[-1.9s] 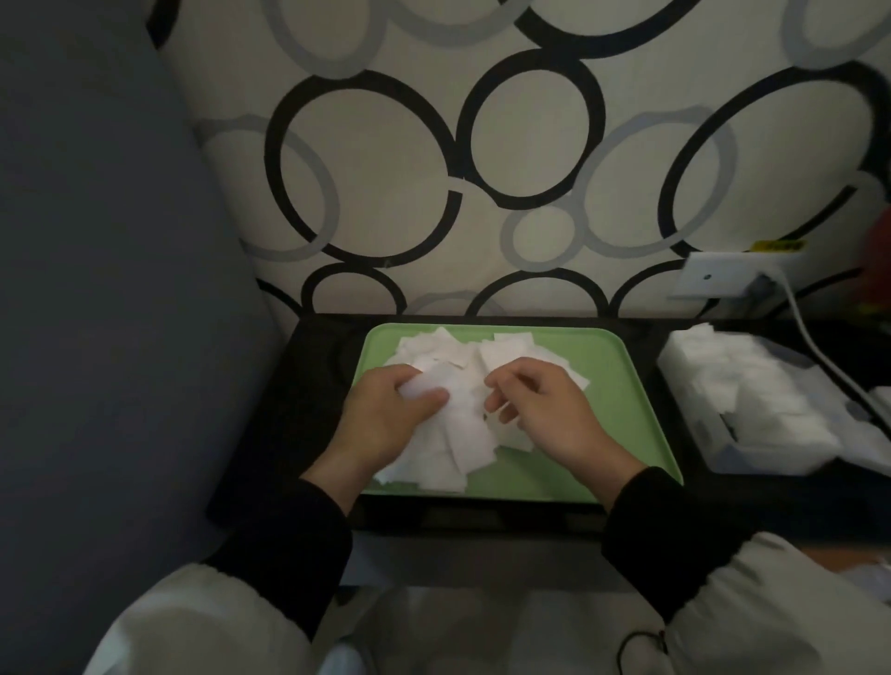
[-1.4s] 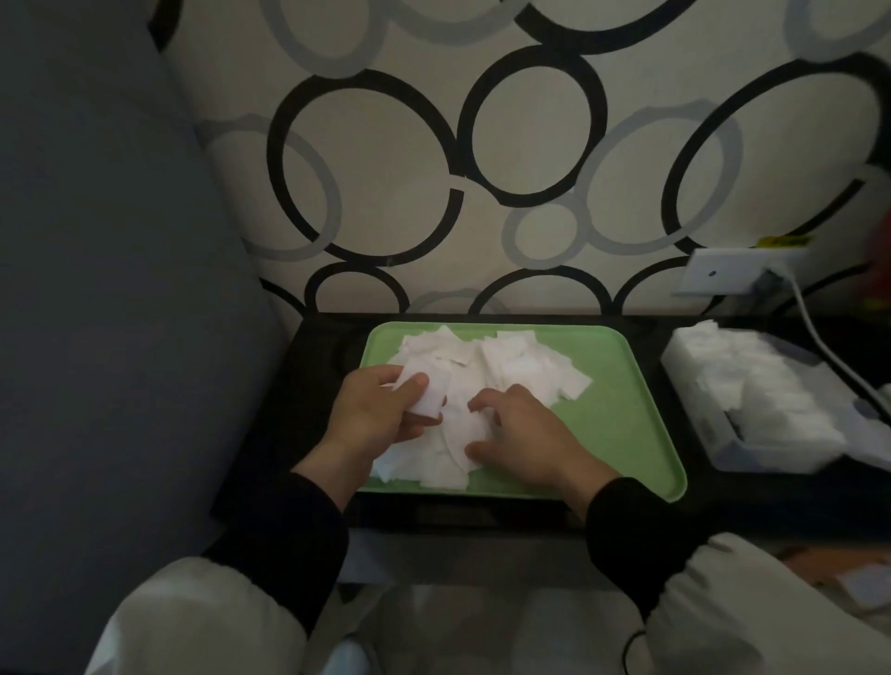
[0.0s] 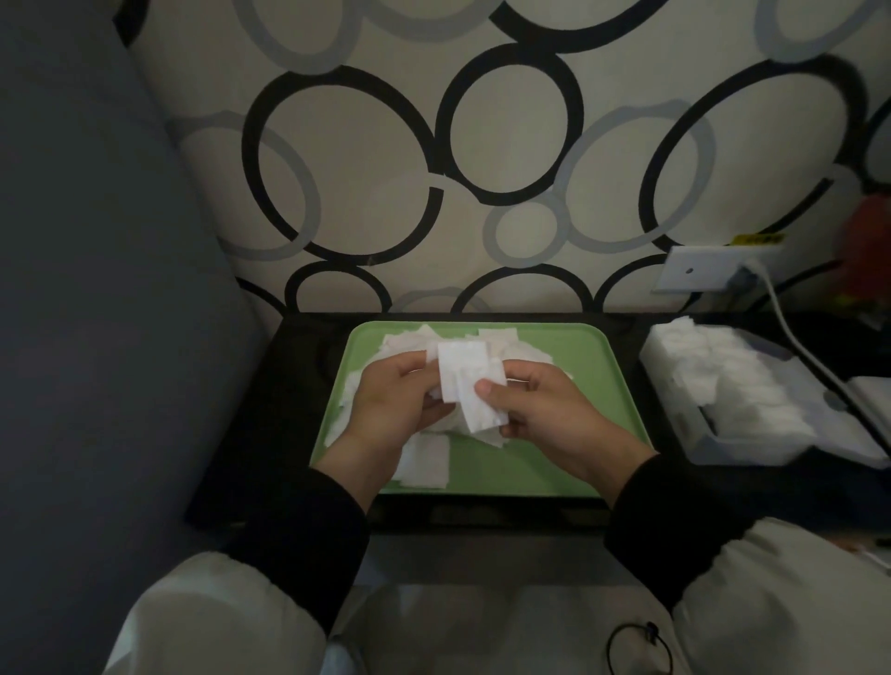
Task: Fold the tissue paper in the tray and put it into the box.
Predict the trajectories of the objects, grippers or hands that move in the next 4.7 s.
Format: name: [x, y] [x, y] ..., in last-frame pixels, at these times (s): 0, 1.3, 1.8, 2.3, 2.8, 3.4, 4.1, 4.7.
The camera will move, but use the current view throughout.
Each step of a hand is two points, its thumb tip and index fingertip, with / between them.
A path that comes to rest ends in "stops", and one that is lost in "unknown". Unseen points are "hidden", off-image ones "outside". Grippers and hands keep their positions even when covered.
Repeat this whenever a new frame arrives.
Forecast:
white tissue stack: [461, 367] [473, 382] [485, 382] [493, 391] [487, 396] [505, 396] [394, 365] [365, 379]
left hand: [450, 364]/[463, 356] [471, 370]/[481, 360] [479, 372]/[491, 364] [476, 360]/[499, 371] [481, 377]/[496, 376] [496, 379]/[511, 376] [393, 361]/[402, 355] [364, 371]/[370, 362]
right hand: [477, 387]/[468, 379] [484, 378]/[476, 372] [485, 376]/[499, 379] [492, 383]/[486, 362] [492, 385]/[498, 372] [514, 383]/[513, 377] [473, 428]/[467, 438] [419, 471]/[432, 444]

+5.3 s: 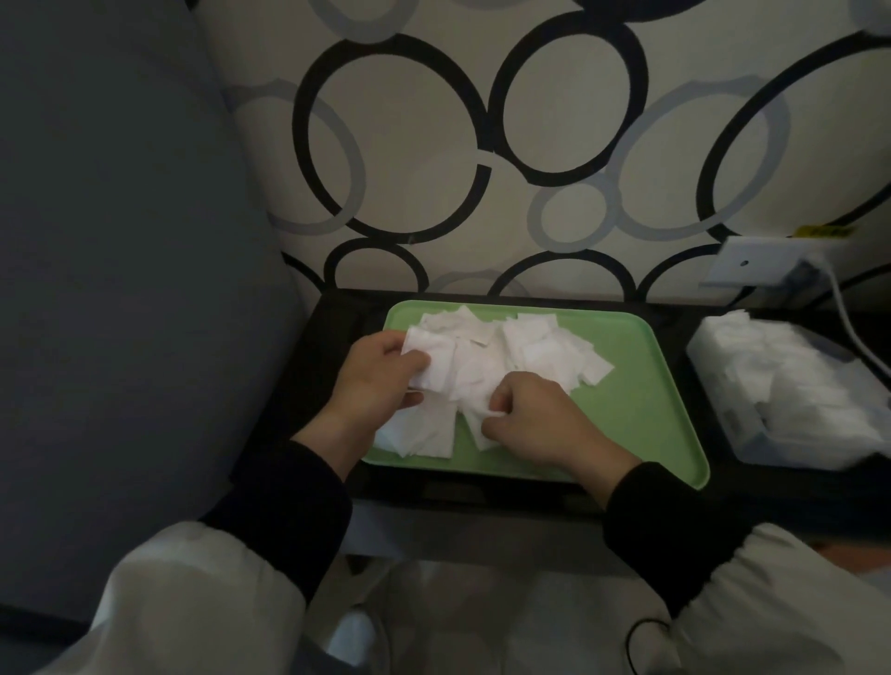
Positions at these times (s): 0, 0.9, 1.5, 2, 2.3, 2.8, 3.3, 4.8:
white tissue stack: [429, 359] [550, 375] [638, 382] [825, 344] [796, 371] [771, 387] [772, 394] hidden
white tissue square: [482, 423] [560, 378] hidden hidden hidden hidden hidden hidden
left hand: [425, 350]/[433, 343] [542, 372]/[535, 349] [623, 394]/[626, 361] [725, 405]/[720, 388] [773, 417]/[756, 397] [778, 434]/[749, 389] [746, 408]/[722, 380] [505, 362]/[509, 343]
right hand: [486, 425]/[493, 414] [550, 377]/[561, 351] [622, 379]/[636, 339] [816, 341]/[820, 332] [793, 373]/[778, 356] [767, 370]/[757, 373] [776, 340]/[754, 334] [546, 348]/[537, 349]

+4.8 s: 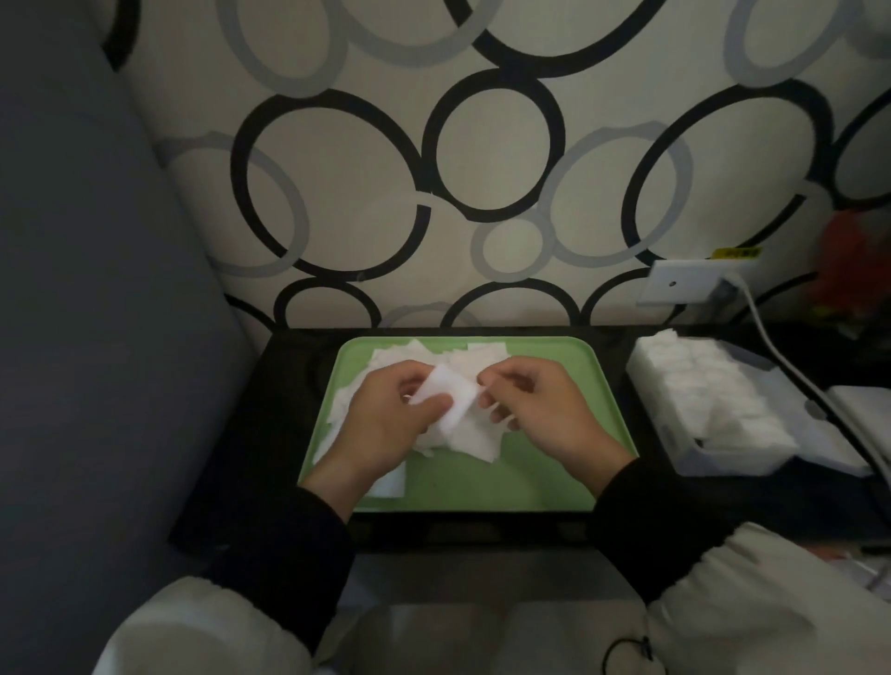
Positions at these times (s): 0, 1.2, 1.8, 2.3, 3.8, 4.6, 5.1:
white tissue stack: [447, 395] [423, 389] [440, 393] [445, 393] [479, 387] [461, 382] [446, 384]
white tissue square: [477, 436] [513, 449] [497, 484] [485, 491] [482, 384] hidden hidden
left hand: [449, 397]/[451, 378] [424, 381]/[424, 369] [441, 386]/[441, 375] [448, 389]/[447, 377] [483, 382]/[477, 375] [459, 376]/[458, 370] [443, 378]/[439, 371]
right hand: [487, 380]/[480, 381] [515, 455]/[538, 446] [528, 469]/[522, 441] [516, 506]/[481, 467] [491, 375]/[490, 396] [525, 378]/[529, 387] [489, 419]/[520, 395]

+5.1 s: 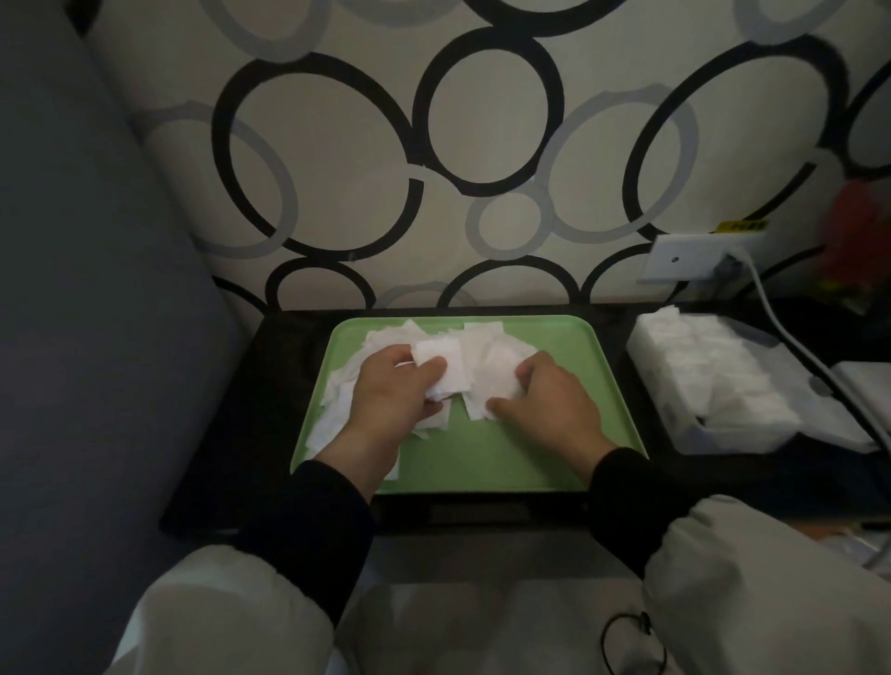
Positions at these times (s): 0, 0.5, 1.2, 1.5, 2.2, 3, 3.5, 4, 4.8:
white tissue stack: [440, 365] [440, 371] [491, 370] [531, 387] [730, 360] [709, 394] hidden hidden hidden
white tissue square: [498, 383] [491, 360] [495, 370] hidden hidden hidden hidden hidden hidden
left hand: [438, 358]/[433, 351] [439, 361]/[440, 363] [461, 334]/[485, 353] [533, 384]/[535, 374] [689, 398]/[694, 389] [697, 414]/[686, 399] [654, 396]/[657, 393] [495, 381]/[498, 373] [454, 384]/[456, 380]
right hand: [485, 400]/[518, 375] [500, 363]/[496, 365] [495, 369]/[505, 383] [530, 376]/[537, 337] [741, 362]/[741, 351] [719, 367]/[694, 357] [710, 400]/[679, 407] [571, 369]/[555, 379] [501, 378]/[511, 367]

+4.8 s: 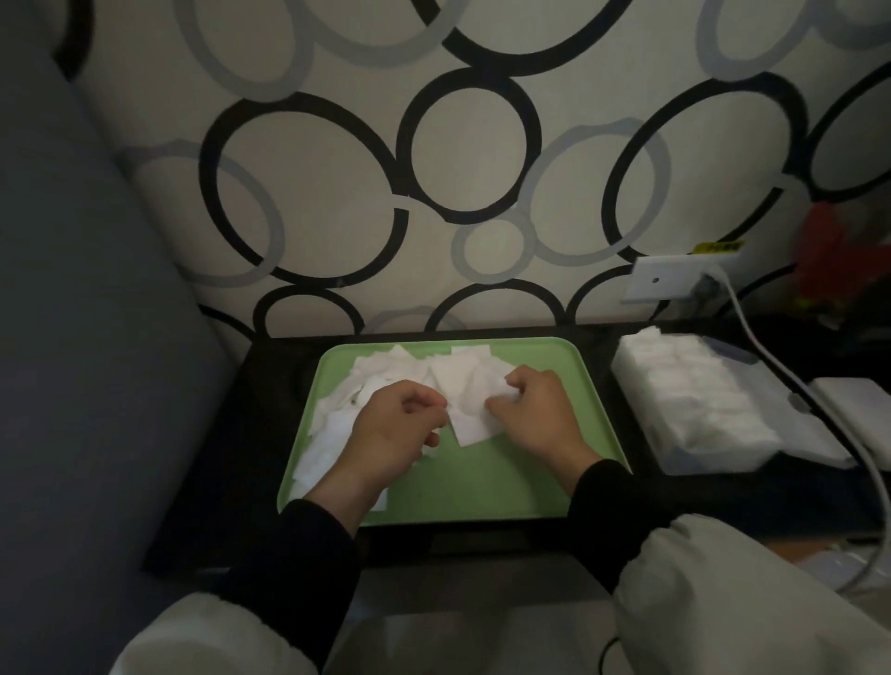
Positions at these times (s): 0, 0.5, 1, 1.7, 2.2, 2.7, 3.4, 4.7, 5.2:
white tissue stack: [490, 392] [458, 396] [464, 386] [467, 379] [465, 393] [469, 390] [467, 385] [480, 390] [460, 380]
left hand: [441, 411]/[443, 408] [461, 395]/[454, 373] [430, 371]/[449, 367] [444, 390]/[440, 366] [459, 390]/[448, 370] [466, 369]/[471, 369] [447, 374]/[448, 369] [458, 373]/[479, 375] [453, 385]/[462, 372]
right hand: [489, 402]/[498, 391] [465, 406]/[467, 397] [484, 385]/[483, 390] [486, 374]/[487, 380] [475, 394]/[476, 385] [480, 387]/[487, 385] [497, 373]/[505, 375] [496, 373]/[499, 365] [480, 412]/[488, 362]

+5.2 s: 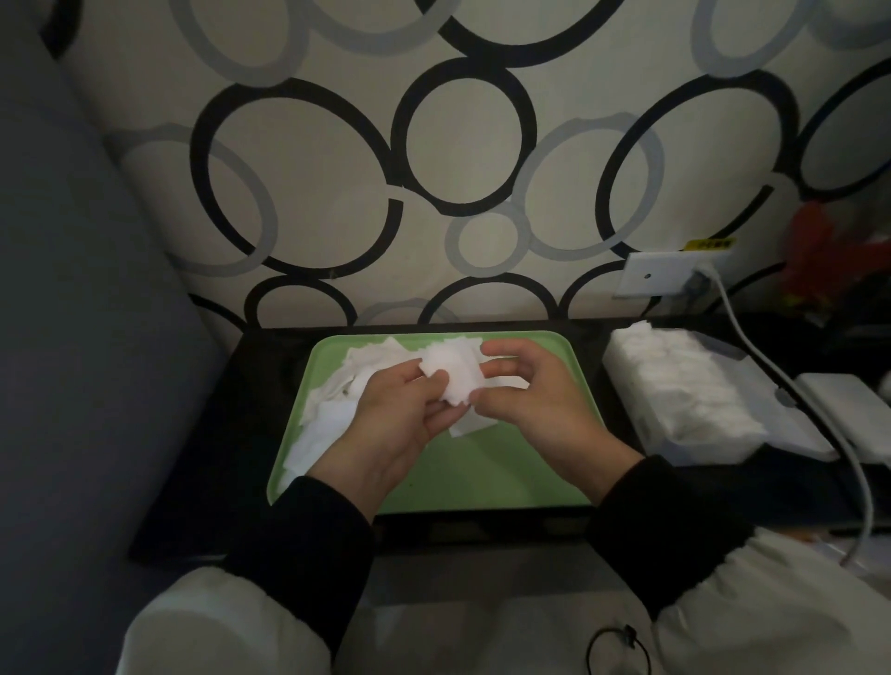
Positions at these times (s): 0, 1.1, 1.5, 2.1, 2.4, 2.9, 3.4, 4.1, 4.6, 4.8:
white tissue stack: [452, 370] [470, 379] [471, 384] [474, 390] [476, 395] [478, 395] [474, 396] [476, 394] stops
left hand: [445, 375]/[454, 363] [464, 354]/[482, 369] [473, 363]/[481, 369] [478, 368]/[487, 369] [486, 371]/[492, 373] [483, 379]/[487, 377] [478, 379]/[484, 388] [481, 392]/[483, 356] [480, 381]/[482, 361] [470, 374]/[482, 363]
right hand: [472, 402]/[480, 353] [497, 380]/[501, 346] [493, 379]/[485, 371] [487, 378]/[489, 381] [483, 364]/[492, 368] [501, 352]/[495, 365] [524, 358]/[522, 371] [522, 350]/[518, 344] [483, 378]/[481, 378] [479, 381]/[484, 383]

